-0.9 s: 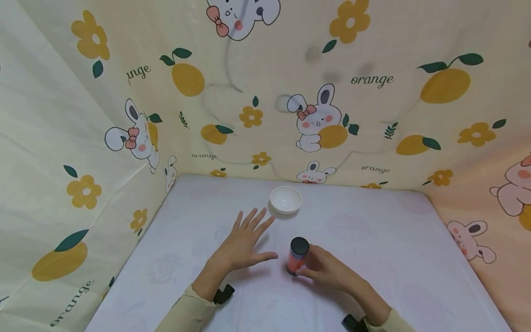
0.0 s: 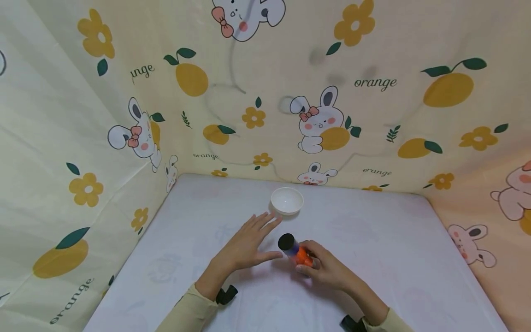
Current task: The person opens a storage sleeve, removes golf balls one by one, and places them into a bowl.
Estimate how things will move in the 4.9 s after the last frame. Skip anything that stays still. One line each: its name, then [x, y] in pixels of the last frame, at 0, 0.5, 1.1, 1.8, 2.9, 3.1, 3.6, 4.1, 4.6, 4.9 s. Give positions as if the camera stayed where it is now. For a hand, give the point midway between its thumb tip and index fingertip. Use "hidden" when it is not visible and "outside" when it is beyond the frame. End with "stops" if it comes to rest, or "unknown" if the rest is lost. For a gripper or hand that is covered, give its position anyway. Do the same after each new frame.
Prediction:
clear plastic tube: [300, 254] [303, 254] [304, 256] [303, 256] [305, 252] [306, 252] [307, 249] stops
orange golf ball: [301, 255] [304, 255] [304, 256] [302, 256] [305, 252] [306, 252] [307, 249] stops
orange golf ball: [308, 261] [313, 261] [315, 262] [315, 261] [318, 257] [319, 258] [320, 254] stops
left hand: [287, 236] [291, 246] [291, 248] [289, 252] [291, 248] [290, 249] [291, 245] stops
right hand: [300, 258] [302, 257] [303, 258] [302, 257] [306, 252] [306, 254] [308, 250] stops

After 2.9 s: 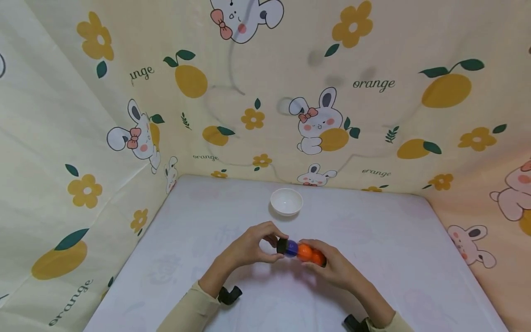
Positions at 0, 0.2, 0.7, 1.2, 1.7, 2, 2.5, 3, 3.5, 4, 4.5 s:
clear plastic tube: [304, 253] [305, 253] [306, 250] [306, 249] [309, 247] [309, 247] [310, 246] [314, 241] stops
black tube cap: [282, 246] [283, 247] [283, 243] [283, 243] [285, 243] [286, 243] [285, 239] [274, 229] [270, 231] [265, 232] [261, 236]
blue golf ball: [292, 248] [292, 249] [293, 245] [293, 245] [295, 244] [295, 245] [296, 242] [301, 235] stops
orange golf ball: [304, 253] [305, 253] [306, 250] [306, 248] [309, 247] [309, 247] [310, 245] [315, 240] stops
orange golf ball: [318, 258] [318, 259] [320, 255] [319, 254] [322, 252] [323, 252] [323, 251] [327, 247] stops
left hand: [290, 249] [290, 250] [291, 246] [290, 246] [293, 246] [293, 246] [291, 241] [280, 230] [275, 232] [271, 233] [266, 236]
right hand: [306, 253] [306, 255] [307, 251] [307, 250] [310, 250] [311, 250] [313, 247] [316, 242] stops

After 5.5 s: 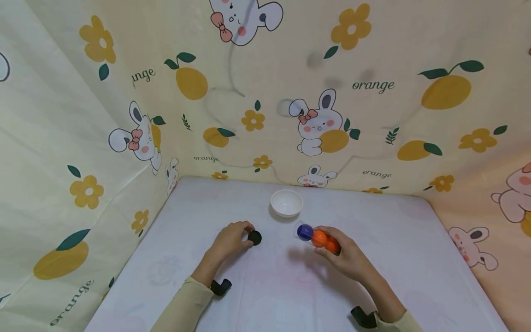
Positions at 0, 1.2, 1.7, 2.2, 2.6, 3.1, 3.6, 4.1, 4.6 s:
blue golf ball: [305, 232] [303, 231] [300, 233] [299, 233] [299, 233] [293, 231] [290, 231] [288, 227] [285, 219]
left hand: [258, 237] [291, 228] [297, 230] [297, 230] [297, 231] [297, 231] [295, 230] [293, 226] [290, 218]

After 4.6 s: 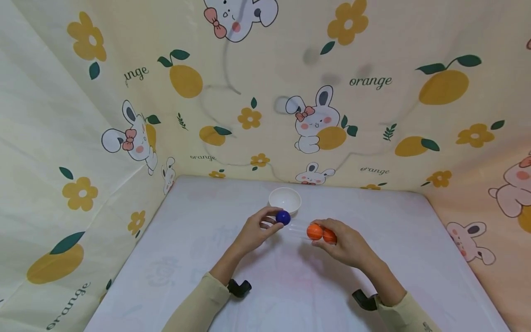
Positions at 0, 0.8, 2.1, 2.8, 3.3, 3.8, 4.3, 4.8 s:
blue golf ball: [283, 218] [280, 205] stops
left hand: [288, 217] [285, 204] [285, 214] [292, 227] [296, 231] stops

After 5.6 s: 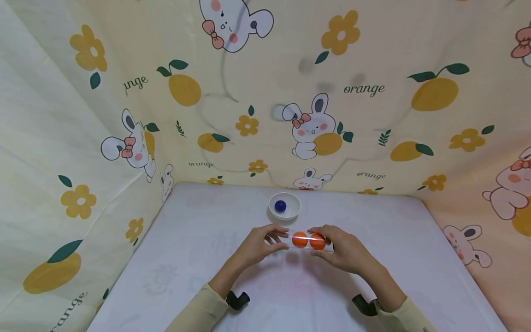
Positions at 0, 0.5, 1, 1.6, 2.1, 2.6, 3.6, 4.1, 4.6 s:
orange golf ball: [300, 240] [285, 237] [282, 231] [270, 227] [269, 217] [272, 210] [277, 208] stops
orange golf ball: [317, 242] [304, 239] stops
left hand: [294, 239] [293, 238] [291, 236] [283, 227] [281, 218] [282, 212] [284, 210] [284, 219] [289, 229]

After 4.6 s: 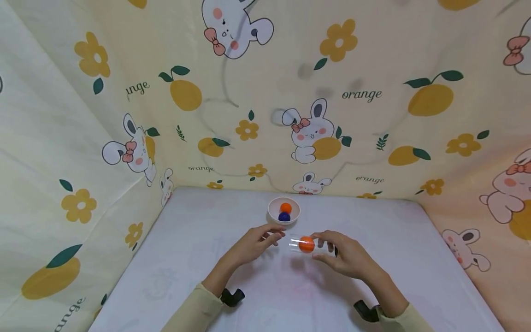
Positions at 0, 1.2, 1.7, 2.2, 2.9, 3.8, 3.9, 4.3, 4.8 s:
orange golf ball: [306, 244] [306, 243] [305, 244] [302, 243] [288, 242] [284, 236] [283, 235] [281, 228] [278, 221]
left hand: [289, 233] [296, 241] [296, 241] [296, 241] [294, 241] [291, 235] [290, 234] [287, 228] [284, 221]

